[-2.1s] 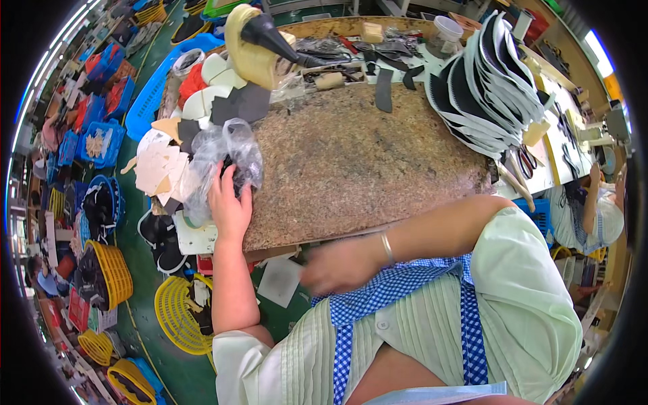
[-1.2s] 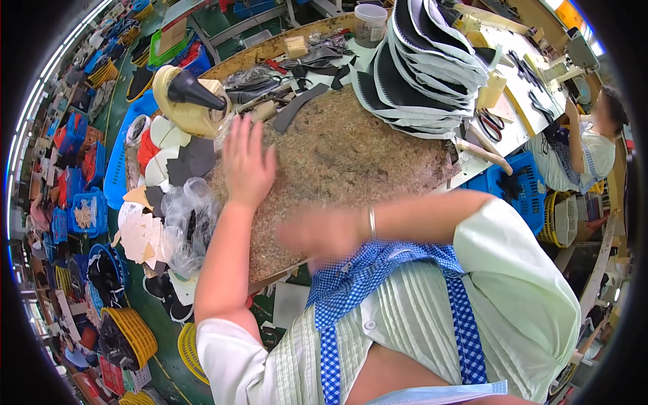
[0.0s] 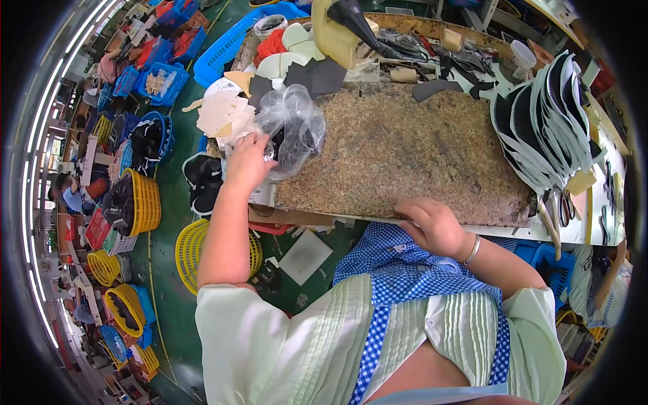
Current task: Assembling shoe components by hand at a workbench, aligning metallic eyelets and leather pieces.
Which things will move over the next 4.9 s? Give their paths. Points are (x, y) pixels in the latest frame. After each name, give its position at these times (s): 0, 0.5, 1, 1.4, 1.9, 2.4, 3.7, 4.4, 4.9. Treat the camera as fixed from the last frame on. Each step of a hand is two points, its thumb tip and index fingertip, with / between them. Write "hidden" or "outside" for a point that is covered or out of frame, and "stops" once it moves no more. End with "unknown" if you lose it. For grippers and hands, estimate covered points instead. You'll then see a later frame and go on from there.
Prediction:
small clear plastic packet: (268, 152) (250, 110) (482, 128) (482, 129) (478, 130) (488, 127) (556, 236) (540, 300) hidden
bunch of small metal fittings: hidden (251, 110) (442, 125) (446, 133) (433, 137) (418, 134) (445, 143) (382, 140) (382, 140)
left hand: (267, 157)/(266, 137) (237, 111)/(236, 107) (415, 142)/(410, 129) (431, 136)/(431, 122) (438, 154)/(432, 121) (442, 157)/(429, 109) (442, 156)/(446, 138) (463, 253)/(476, 240) (458, 233)/(473, 223)
right hand: (403, 227)/(401, 210) (412, 206)/(412, 190) (441, 134)/(445, 116) (461, 147)/(460, 121) (454, 125)/(455, 117) (443, 101)/(445, 92) (492, 181)/(494, 159) (592, 147)/(600, 137) (612, 131)/(612, 118)

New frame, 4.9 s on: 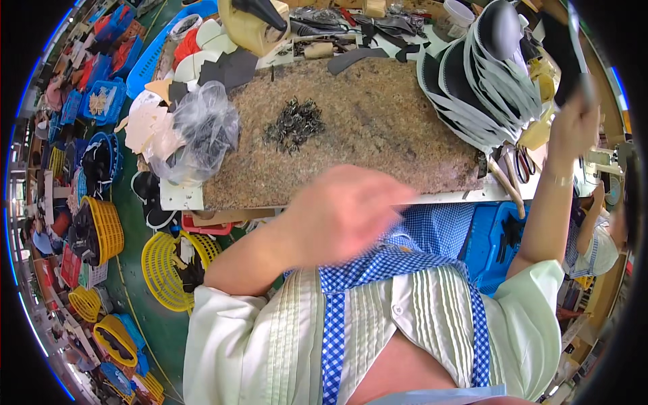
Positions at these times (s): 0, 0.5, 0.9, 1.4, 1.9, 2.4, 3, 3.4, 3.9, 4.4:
black shoe upper with white edging: (562, 56) (401, 178) (393, 180) (400, 176) (400, 176) (400, 176) (400, 176) (394, 188) (405, 194) (408, 199)
small metal fitting: hidden hidden (310, 104) (397, 179) (406, 204) (407, 204) (407, 208) (421, 161) (420, 176) (420, 178)
left hand: (383, 210)/(398, 196) (321, 133)/(321, 124) (315, 110)/(308, 101) (390, 186)/(389, 173) (400, 212)/(405, 195) (400, 208)/(406, 197) (395, 204)/(402, 203) (395, 160)/(385, 127) (407, 171)/(411, 161) (410, 174)/(417, 169)
right hand: (570, 78)/(570, 66) (395, 234)/(388, 217) (393, 180)/(394, 167) (400, 175)/(399, 173) (416, 208)/(414, 202) (412, 214)/(418, 206) (410, 216)/(418, 211) (423, 170)/(424, 160) (423, 183)/(424, 172) (421, 186)/(425, 176)

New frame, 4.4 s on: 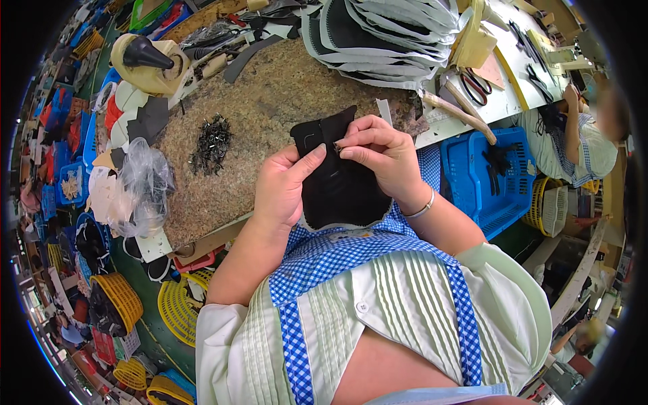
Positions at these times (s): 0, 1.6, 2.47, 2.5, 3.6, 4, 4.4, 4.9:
black shoe upper with white edging: (337, 174) (343, 199) (342, 194) (342, 194) (343, 194) (339, 195) (340, 197) (343, 200)
small metal fitting: (337, 148) (330, 182) (323, 173) (322, 173) (323, 175) (316, 171) (319, 176) (325, 187)
left hand: (321, 149)/(330, 141) (324, 190)/(322, 162) (320, 180)/(318, 153) (319, 180)/(318, 154) (322, 186)/(312, 160) (312, 177)/(322, 152) (316, 184)/(313, 156) (326, 194)/(313, 165)
right hand: (342, 156)/(341, 144) (348, 182)/(349, 167) (339, 186)/(333, 155) (339, 186)/(332, 154) (345, 175)/(338, 136) (339, 178)/(332, 143) (336, 182)/(332, 155) (340, 182)/(334, 167)

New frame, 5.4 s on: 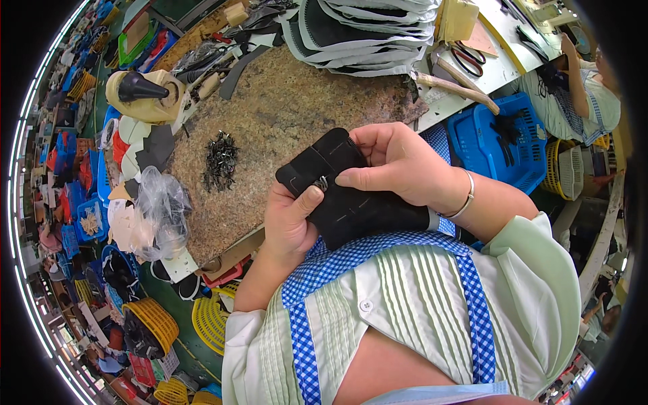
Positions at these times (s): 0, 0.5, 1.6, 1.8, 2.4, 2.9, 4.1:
black shoe upper with white edging: (349, 195) (349, 199) (350, 197) (354, 196) (342, 188) (350, 211) (306, 161)
small metal fitting: (322, 183) (330, 180) (324, 189) (330, 190) (331, 174) hidden (292, 132)
left hand: (320, 190)/(322, 157) (326, 190)/(329, 154) (326, 196)/(311, 168) (333, 201)/(318, 175) (330, 195)/(321, 178) (347, 232)/(347, 211) (204, 147)/(197, 143)
right hand: (341, 180)/(330, 161) (352, 175)/(349, 164) (340, 182)/(328, 156) (343, 177)/(337, 164) (361, 182)/(355, 169) (371, 209)/(379, 196) (333, 188)/(300, 161)

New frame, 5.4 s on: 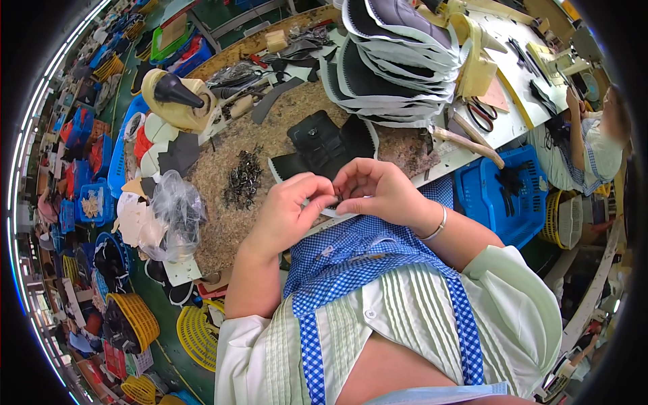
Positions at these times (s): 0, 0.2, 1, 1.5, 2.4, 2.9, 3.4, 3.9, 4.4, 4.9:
black shoe upper with white edging: (405, 17) (405, 17) (405, 17) (405, 17) (421, 42) (412, 31) (373, 212) (365, 194) (369, 198) (368, 200)
small metal fitting: (336, 197) (352, 188) (363, 200) (388, 190) (451, 138) (442, 149) (374, 175) (360, 157) (363, 165) (356, 185)
left hand: (330, 200)/(330, 193) (346, 198)/(343, 180) (355, 206)/(357, 195) (376, 201)/(388, 192) (425, 31)/(407, 15) (405, 2)/outside (347, 163)/(355, 154) (334, 154)/(347, 146) (345, 159)/(356, 152) (351, 193)/(339, 170)
right hand: (340, 206)/(340, 192) (360, 188)/(361, 179) (378, 203)/(378, 200) (393, 198)/(401, 195) (451, 152)/(459, 143) (444, 166)/(446, 151) (382, 179)/(378, 168) (368, 166)/(364, 154) (371, 175)/(369, 162) (370, 184)/(371, 164)

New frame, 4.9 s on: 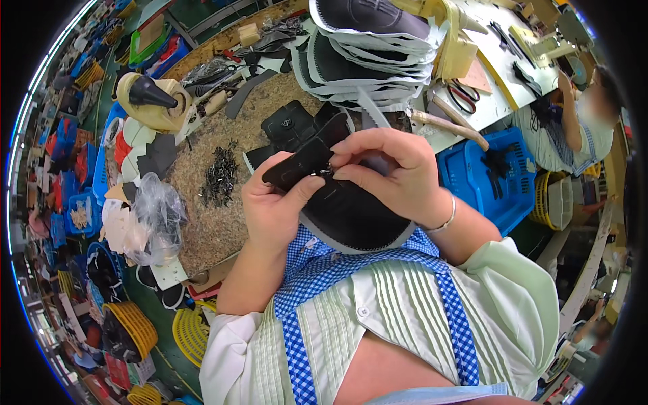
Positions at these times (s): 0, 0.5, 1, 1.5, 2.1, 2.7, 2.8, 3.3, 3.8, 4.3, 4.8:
black shoe upper with white edging: (344, 188) (351, 200) (346, 192) (343, 188) (337, 188) (341, 214) (343, 224) (351, 242) (317, 217) (307, 165) (307, 171)
small metal fitting: (327, 173) (323, 180) (312, 178) (315, 175) (319, 174) (333, 192) (337, 203) (315, 171) (301, 151) (292, 138) hidden
left hand: (324, 182)/(310, 159) (319, 190)/(315, 156) (311, 192)/(304, 158) (312, 187)/(300, 153) (316, 185)/(301, 158) (326, 213)/(324, 196) (335, 224)/(331, 205) (344, 236)/(348, 218) (315, 204)/(304, 191) (240, 148)/(234, 143) (289, 166)/(288, 156)
right hand: (342, 172)/(341, 151) (342, 176)/(339, 165) (337, 177)/(331, 135) (329, 178)/(335, 157) (332, 176)/(342, 162) (363, 207)/(362, 199) (363, 217)/(365, 210) (378, 234)/(372, 230) (337, 192)/(327, 186) (303, 211)/(289, 167) (308, 167)/(305, 151)

